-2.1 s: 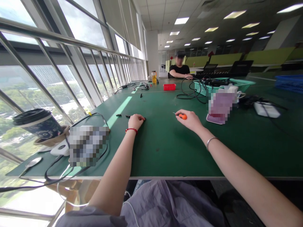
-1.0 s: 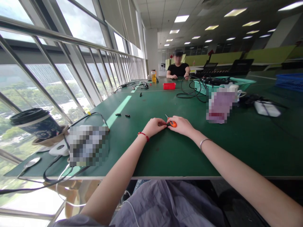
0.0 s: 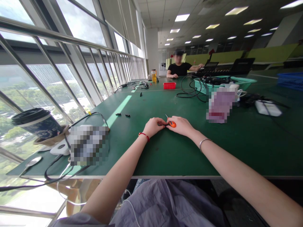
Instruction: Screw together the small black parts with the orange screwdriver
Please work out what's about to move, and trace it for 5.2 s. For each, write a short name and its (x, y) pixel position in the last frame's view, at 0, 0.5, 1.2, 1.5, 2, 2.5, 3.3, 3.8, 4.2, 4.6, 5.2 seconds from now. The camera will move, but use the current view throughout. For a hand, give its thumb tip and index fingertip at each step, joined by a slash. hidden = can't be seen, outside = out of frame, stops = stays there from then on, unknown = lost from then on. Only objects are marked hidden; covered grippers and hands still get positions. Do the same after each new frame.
orange screwdriver: (171, 123) (171, 122) (170, 123) (180, 109) (198, 103) (170, 122) (170, 122) (171, 122) (181, 111) stops
right hand: (169, 127)/(168, 125) (168, 126)/(168, 126) (168, 126)/(167, 126) (178, 112)/(176, 111) (194, 107)/(193, 102) (168, 126)/(168, 125) (168, 126)/(167, 125) (169, 126)/(167, 125) (178, 114)/(177, 109) (178, 109)/(183, 114) (176, 110)/(181, 115)

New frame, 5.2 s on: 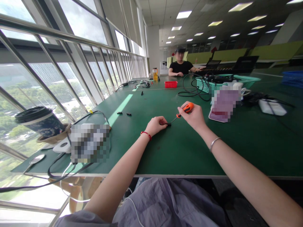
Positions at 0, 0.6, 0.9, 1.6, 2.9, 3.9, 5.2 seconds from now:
right hand: (178, 109)/(183, 113) (181, 111)/(183, 103) (177, 110)/(181, 107) (177, 112)/(180, 103) (182, 105)/(183, 106) stops

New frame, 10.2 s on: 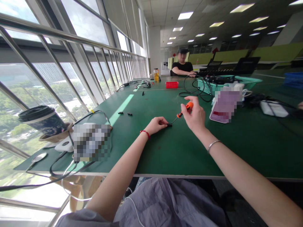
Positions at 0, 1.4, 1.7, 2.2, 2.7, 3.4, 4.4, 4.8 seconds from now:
right hand: (181, 105)/(184, 101) (177, 110)/(180, 106) (177, 112)/(180, 104) (177, 112)/(180, 103) (176, 113)/(179, 105) (177, 113)/(180, 105) (177, 110)/(182, 105) (177, 110)/(180, 109)

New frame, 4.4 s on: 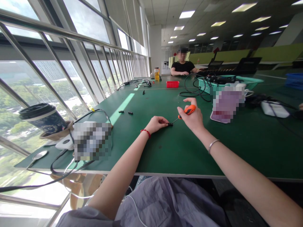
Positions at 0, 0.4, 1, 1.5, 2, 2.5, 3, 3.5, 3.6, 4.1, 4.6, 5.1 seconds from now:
orange screwdriver: (186, 112) (185, 111) (182, 113) (181, 112) (181, 114) (181, 115) (181, 116) (182, 115) (182, 115) (180, 113) (177, 110) (185, 112)
right hand: (178, 109)/(183, 105) (178, 109)/(181, 108) (174, 113)/(178, 116) (174, 112)/(179, 104) (173, 113)/(179, 104) (173, 113)/(180, 103) (173, 113)/(177, 106) (173, 113)/(177, 107) (174, 113)/(176, 107) (174, 113)/(177, 104) (173, 114)/(177, 101) (178, 108)/(178, 111)

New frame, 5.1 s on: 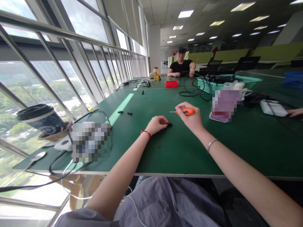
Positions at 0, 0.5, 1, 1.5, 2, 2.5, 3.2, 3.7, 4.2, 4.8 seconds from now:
orange screwdriver: (184, 112) (175, 120) (174, 120) (175, 120) (176, 117) (185, 114) stops
small black part: (169, 124) (169, 123) (168, 123) (169, 123) (168, 123) (167, 123) (129, 119) (127, 119) stops
left hand: (167, 126)/(168, 125) (167, 126)/(168, 125) (166, 125)/(167, 123) (167, 124)/(167, 121) (166, 123)/(166, 122) (167, 126)/(167, 126) (129, 119)/(127, 118) (126, 119)/(124, 118) stops
right hand: (176, 108)/(176, 111) (171, 124)/(171, 123) (171, 123)/(170, 123) (172, 123)/(171, 122) (172, 120)/(172, 120) (182, 115)/(181, 116) (181, 116)/(180, 117) stops

